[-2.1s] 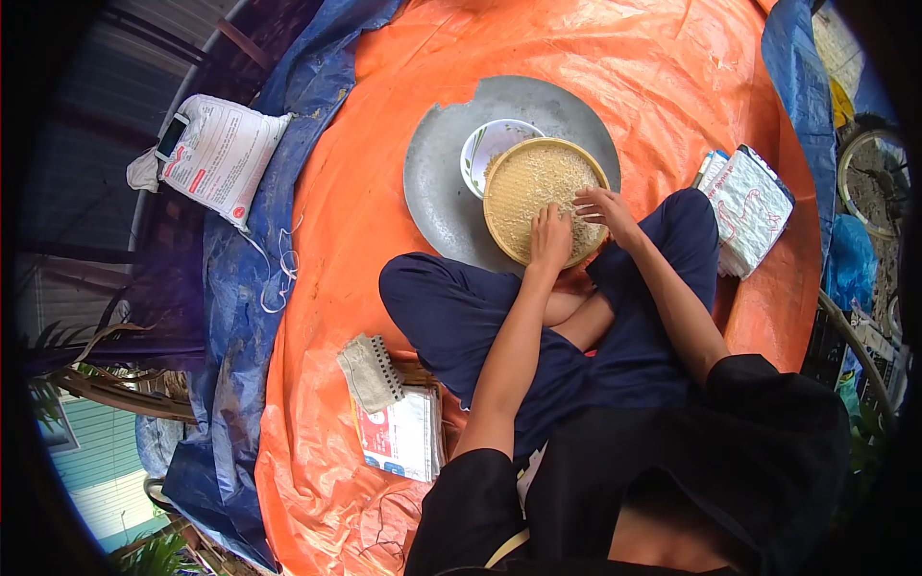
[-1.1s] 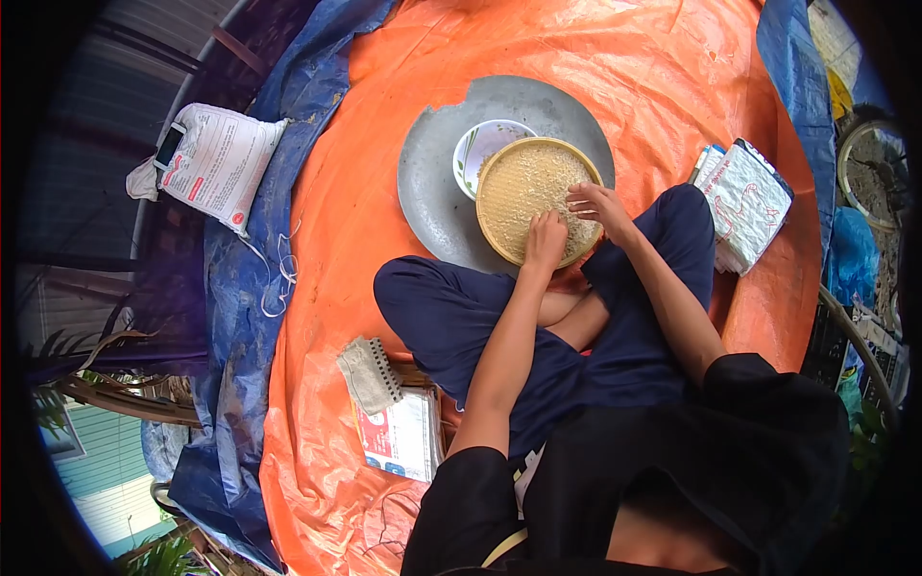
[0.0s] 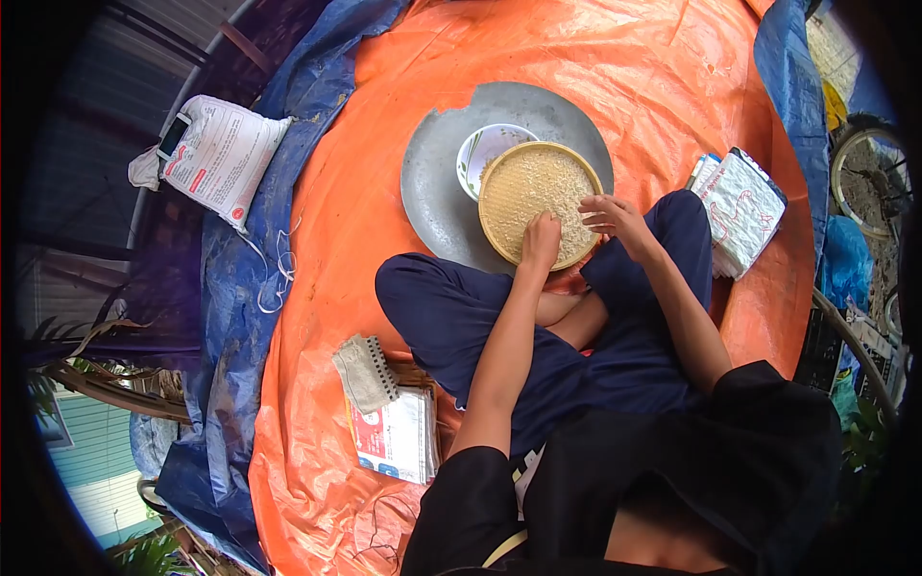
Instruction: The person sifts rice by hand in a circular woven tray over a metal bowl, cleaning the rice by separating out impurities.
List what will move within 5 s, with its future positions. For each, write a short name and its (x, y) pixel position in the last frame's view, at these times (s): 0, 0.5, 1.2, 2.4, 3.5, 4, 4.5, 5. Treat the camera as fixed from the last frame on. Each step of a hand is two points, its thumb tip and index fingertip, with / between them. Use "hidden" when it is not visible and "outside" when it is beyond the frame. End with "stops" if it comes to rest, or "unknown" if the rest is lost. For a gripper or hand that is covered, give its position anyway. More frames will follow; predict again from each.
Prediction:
left hand: (552, 226)/(553, 228) (546, 222)/(550, 220) (547, 222)/(548, 218) (567, 231)/(567, 225) (562, 224)/(562, 225) (543, 209)/(544, 209) (539, 210)/(538, 209) (536, 212)/(533, 211)

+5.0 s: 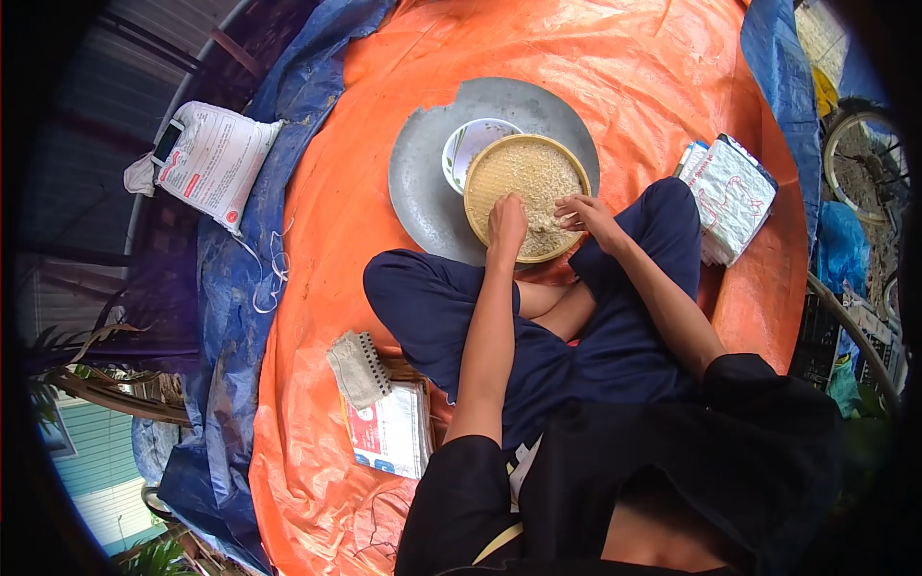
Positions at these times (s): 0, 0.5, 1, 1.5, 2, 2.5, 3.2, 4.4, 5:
left hand: (520, 204)/(518, 203) (520, 203)/(516, 205) (520, 206)/(524, 203) (545, 214)/(539, 202) (543, 221)/(546, 219) (527, 209)/(523, 202) (517, 208)/(514, 201) (509, 215)/(509, 211) (529, 213)/(531, 205)

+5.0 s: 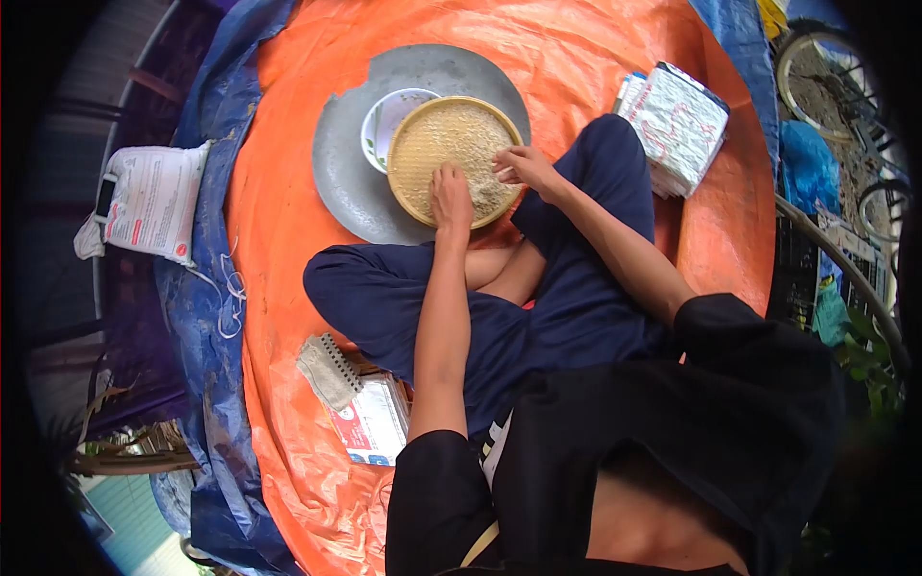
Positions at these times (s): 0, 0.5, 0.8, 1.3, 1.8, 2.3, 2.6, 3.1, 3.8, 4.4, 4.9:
left hand: (457, 180)/(458, 170) (443, 174)/(440, 168) (466, 170)/(464, 164) (466, 203)/(460, 199) (458, 197)/(456, 199) (461, 199)/(454, 200) (452, 203)/(451, 201) (450, 192)/(447, 189) (452, 185)/(445, 169) (462, 203)/(457, 199) (467, 201)/(461, 200)
right hand: (499, 154)/(493, 161) (505, 148)/(498, 155) (513, 140)/(506, 148) (500, 154)/(497, 165) (500, 156)/(496, 164) (504, 156)/(498, 164) (500, 160)/(495, 168) (478, 159)/(471, 165) (475, 152)/(467, 160) (507, 151)/(489, 160) (506, 152)/(490, 162)

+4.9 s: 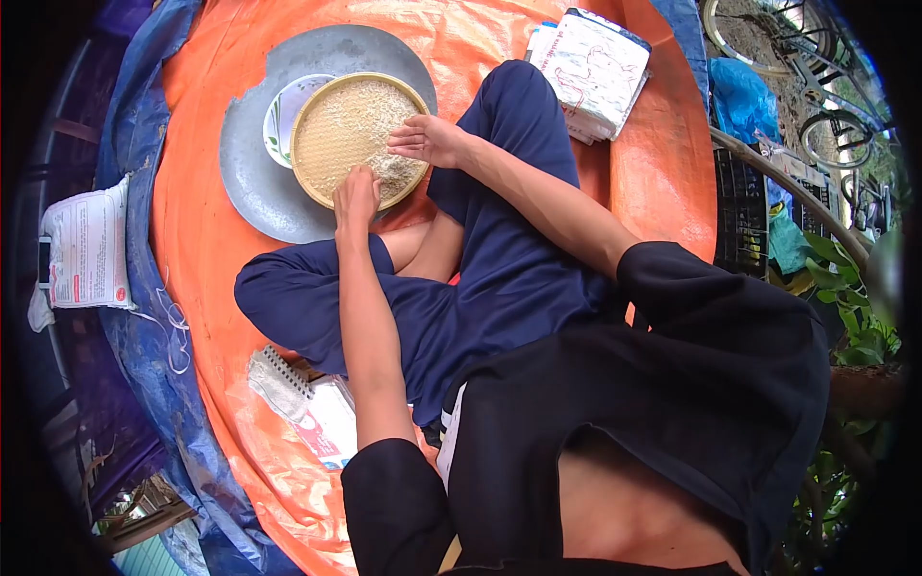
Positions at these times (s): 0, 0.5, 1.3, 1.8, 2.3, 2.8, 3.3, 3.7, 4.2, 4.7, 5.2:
left hand: (376, 179)/(370, 180) (375, 167)/(372, 170) (369, 173)/(368, 175) (374, 170)/(369, 173) (356, 150)/(360, 150) (364, 153)/(362, 155) (364, 178)/(360, 177) (361, 181)/(363, 184) (360, 179)/(360, 180) (346, 170)/(346, 164) (362, 156)/(359, 147)
right hand: (408, 120)/(393, 135) (395, 141)/(384, 159) (399, 130)/(386, 147) (401, 130)/(389, 147) (396, 127)/(386, 146) (393, 132)/(377, 151) (395, 134)/(379, 152) (396, 123)/(379, 143) (397, 120)/(383, 141) (398, 126)/(385, 147) (394, 131)/(381, 152)

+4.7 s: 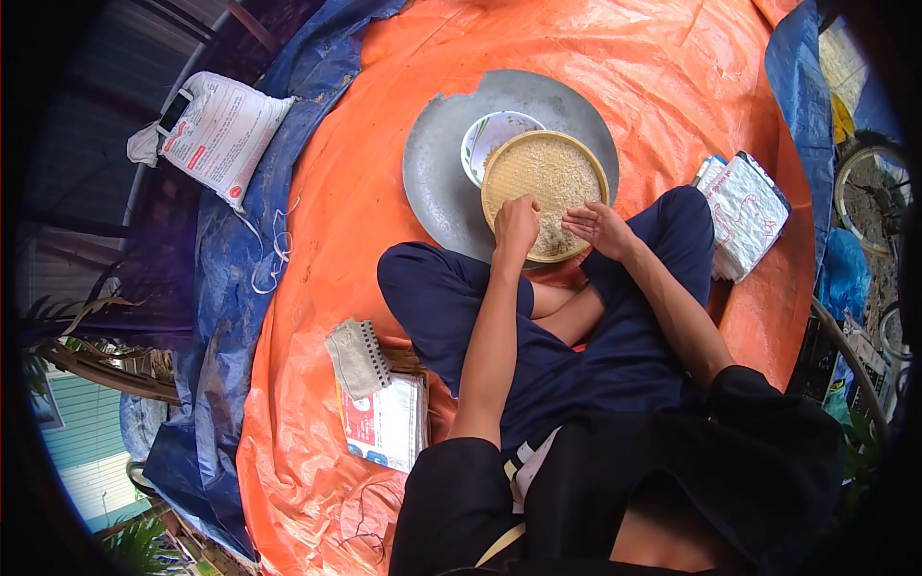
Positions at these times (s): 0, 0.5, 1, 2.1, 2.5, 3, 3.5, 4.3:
left hand: (531, 214)/(532, 210) (554, 211)/(554, 202) (526, 213)/(523, 200) (532, 222)/(532, 222) (532, 218)/(532, 218) (532, 215)/(534, 206) (577, 221)/(576, 211) (565, 221)/(560, 210)

